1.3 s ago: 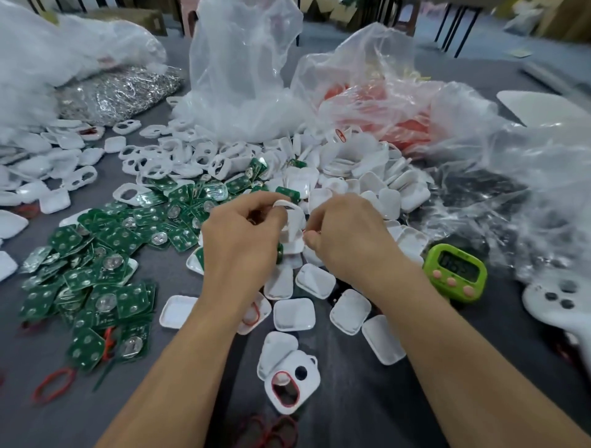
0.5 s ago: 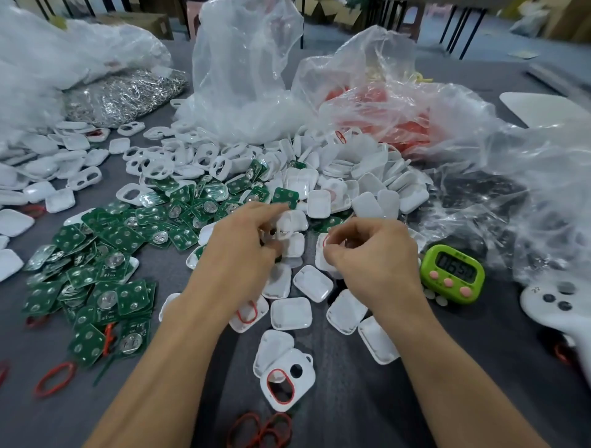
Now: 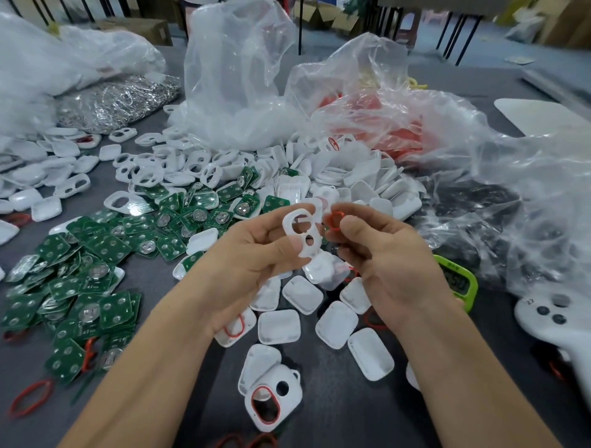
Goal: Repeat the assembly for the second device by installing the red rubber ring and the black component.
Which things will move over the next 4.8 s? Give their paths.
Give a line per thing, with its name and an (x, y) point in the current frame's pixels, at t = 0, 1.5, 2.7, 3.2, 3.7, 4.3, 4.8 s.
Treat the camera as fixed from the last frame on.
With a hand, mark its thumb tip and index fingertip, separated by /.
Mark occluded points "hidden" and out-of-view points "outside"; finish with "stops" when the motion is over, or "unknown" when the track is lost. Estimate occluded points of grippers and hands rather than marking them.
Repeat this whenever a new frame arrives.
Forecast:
white front casing with cutouts: (303, 232) (317, 259) (314, 256) (301, 234) (296, 233) (294, 235) (310, 247)
red rubber ring: (334, 220) (315, 250) (313, 243) hidden hidden hidden (308, 239)
black oval component: hidden hidden hidden hidden hidden (323, 248) (332, 235)
left hand: (300, 242)/(316, 212) (310, 261)/(331, 238) (315, 253)/(325, 229) (304, 231)/(304, 202) (293, 228)/(295, 216) (293, 226)/(294, 217) (305, 242)/(316, 228)
right hand: (340, 221)/(332, 210) (324, 236)/(321, 241) (320, 243)/(312, 232) (317, 257)/(314, 247) (340, 285)/(343, 274) (337, 244)/(327, 248) (338, 237)/(335, 225)

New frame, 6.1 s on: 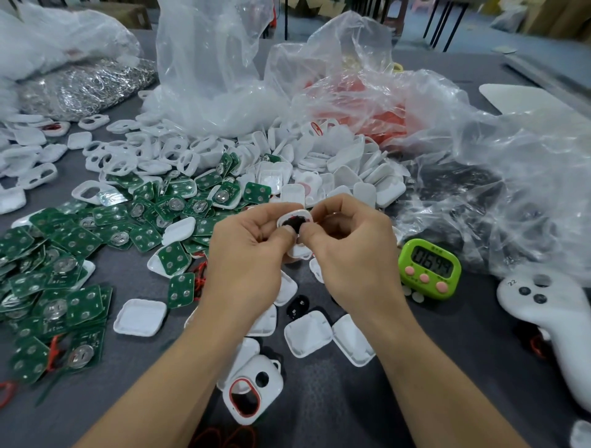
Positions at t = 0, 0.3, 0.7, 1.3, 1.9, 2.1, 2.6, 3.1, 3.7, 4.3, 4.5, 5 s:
white front casing with cutouts: (296, 233) (294, 236) (291, 242) (295, 236) (303, 237) (298, 240) (298, 234) (297, 237) (198, 201) (193, 199) (209, 203) (230, 213)
black oval component: (295, 224) (294, 228) (291, 233) (294, 227) (305, 231) (299, 235) hidden hidden hidden hidden hidden (221, 203)
left hand: (288, 229)/(311, 211) (292, 234)/(308, 220) (288, 241)/(301, 224) (282, 226)/(297, 212) (296, 226)/(304, 216) (292, 232)/(299, 217) (296, 226)/(310, 220) (296, 216)/(317, 219) (205, 197)/(213, 193) (201, 192)/(206, 186) (216, 197)/(223, 191) (237, 204)/(246, 202)
right hand: (302, 221)/(307, 224) (300, 229)/(298, 227) (299, 231)/(298, 235) (298, 227)/(301, 232) (301, 236)/(307, 234) (294, 243)/(298, 240) (303, 226)/(304, 233) (306, 225)/(303, 228) (301, 216)/(279, 214) (324, 190)/(316, 185) (332, 221)/(308, 207) (350, 232)/(337, 236)

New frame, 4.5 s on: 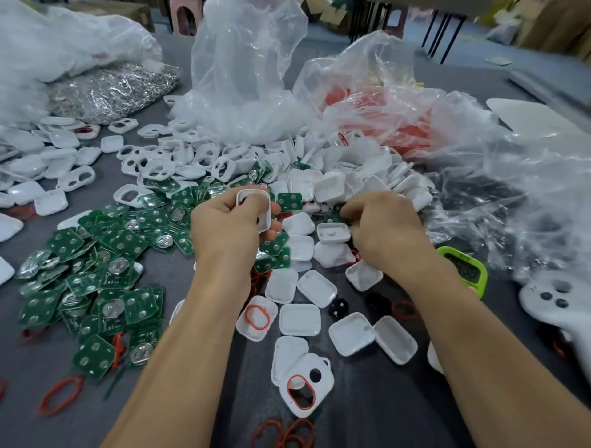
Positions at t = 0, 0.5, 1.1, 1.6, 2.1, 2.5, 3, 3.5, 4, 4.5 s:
white front casing with cutouts: (254, 210) (273, 219) (290, 229) (310, 233) (320, 229) (331, 233) (353, 236) (359, 237) (361, 231) (365, 237)
black oval component: hidden (265, 209) hidden hidden (317, 220) (327, 223) (347, 232) (353, 233) (354, 227) (358, 231)
small white button: hidden hidden hidden (371, 228) (358, 237) (352, 241) hidden hidden hidden hidden
left hand: (260, 204)/(269, 198) (279, 211)/(289, 210) (295, 224)/(308, 223) (318, 223)/(328, 219) (313, 227)/(321, 217) (321, 232)/(336, 219) (341, 234)/(356, 226) (344, 238)/(366, 228) (344, 229)/(375, 220) (353, 231)/(366, 223)
right hand: (362, 228)/(338, 214) (381, 239)/(370, 242) (355, 249)/(350, 250) (366, 232)/(368, 229) (355, 239)/(360, 240) (348, 239)/(355, 231) (362, 229)/(365, 238) (363, 227)/(376, 240) (369, 226)/(379, 233) (361, 227)/(363, 224)

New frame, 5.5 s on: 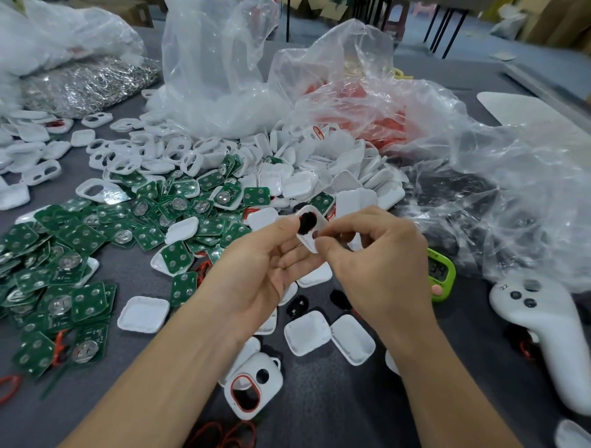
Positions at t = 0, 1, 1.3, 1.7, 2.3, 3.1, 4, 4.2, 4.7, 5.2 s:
white front casing with cutouts: (311, 228) (316, 234) (317, 237) (317, 238) (333, 255) (327, 241) (257, 195) (225, 181) (229, 182) (237, 188)
black oval component: (307, 223) (312, 227) (313, 231) (314, 230) (332, 245) (323, 232) (252, 191) (220, 177) (224, 178) (232, 182)
small white button: (317, 236) (321, 241) (320, 244) hidden hidden (330, 251) (262, 204) (231, 189) (236, 191) (243, 196)
translucent silicone pad: hidden hidden hidden hidden hidden hidden hidden hidden (297, 177) (306, 189)
left hand: (301, 221)/(312, 222) (311, 226)/(328, 223) (308, 229)/(323, 226) (308, 230)/(327, 229) (322, 236)/(343, 247) (312, 221)/(337, 224) (246, 198)/(274, 183) (215, 185)/(240, 168) (218, 184)/(244, 168) (228, 185)/(251, 171)
right hand: (318, 239)/(319, 233) (323, 234)/(322, 232) (324, 237)/(321, 236) (318, 237)/(346, 234) (325, 255)/(300, 230) (331, 220)/(333, 230) (333, 215)/(317, 212) (295, 198)/(288, 200) (315, 191)/(303, 192) (302, 194)/(318, 193)

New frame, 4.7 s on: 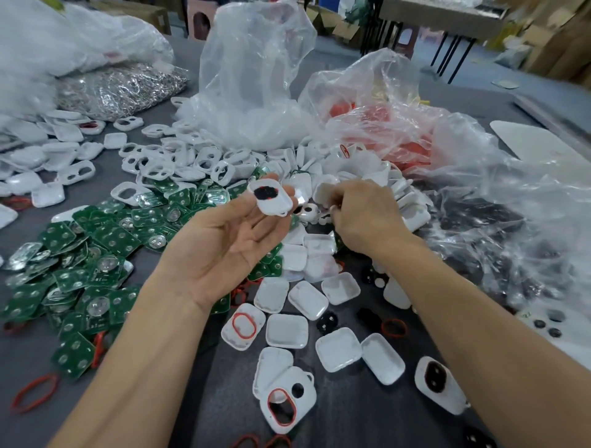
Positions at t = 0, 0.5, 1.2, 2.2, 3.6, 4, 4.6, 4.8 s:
white front casing with cutouts: (271, 197) (280, 203) (328, 242) (332, 247) (336, 261) (331, 262) (318, 237) (271, 210)
black oval component: (266, 192) (275, 197) (324, 235) (330, 239) (335, 251) (330, 253) (316, 228) (268, 202)
small white button: (276, 205) (284, 211) (331, 252) hidden hidden hidden hidden hidden
translucent silicone pad: (325, 193) (332, 205) (349, 228) (332, 245) (336, 259) (331, 259) (318, 235) (271, 209)
left hand: (261, 198)/(285, 184) (273, 200)/(292, 188) (322, 242)/(339, 223) (326, 250)/(342, 232) (334, 269)/(350, 243) (335, 278)/(349, 245) (311, 239)/(334, 215) (263, 207)/(286, 183)
right hand: (341, 208)/(329, 208) (329, 210)/(343, 210) (347, 235)/(344, 213) (351, 243)/(353, 238) (345, 251)/(342, 238) (340, 256)/(337, 242) (344, 219)/(341, 223) (300, 210)/(293, 208)

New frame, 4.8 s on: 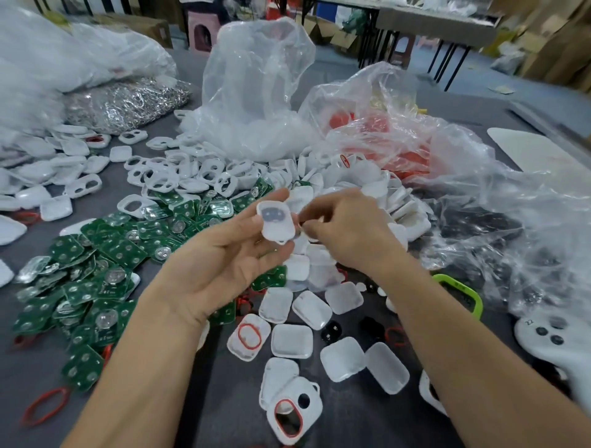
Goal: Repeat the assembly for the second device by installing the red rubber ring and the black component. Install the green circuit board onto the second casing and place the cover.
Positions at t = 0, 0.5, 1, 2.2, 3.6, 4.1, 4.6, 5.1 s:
white front casing with cutouts: (276, 222) (287, 227) (329, 256) (336, 265) (342, 270) (340, 271) (339, 277) (340, 281)
black oval component: (272, 214) (283, 219) (324, 250) hidden hidden (340, 262) hidden hidden
translucent silicone pad: (275, 221) (287, 226) (328, 255) hidden (335, 270) (340, 270) (337, 284) (337, 288)
green circuit board: (299, 229) (335, 235) (372, 249) (340, 265) (350, 266) (361, 254) (353, 271) (353, 275)
left hand: (268, 219)/(290, 195) (281, 232)/(298, 201) (324, 270)/(335, 233) (338, 291)/(342, 249) (339, 268)/(362, 248) (337, 268)/(360, 247) (337, 270)/(360, 256) (337, 274)/(361, 263)
right hand: (303, 221)/(296, 219) (334, 230)/(333, 220) (376, 253)/(374, 236) (346, 257)/(346, 249) (348, 280)/(352, 262) (360, 269)/(368, 256) (360, 258)/(363, 249) (358, 261)/(361, 258)

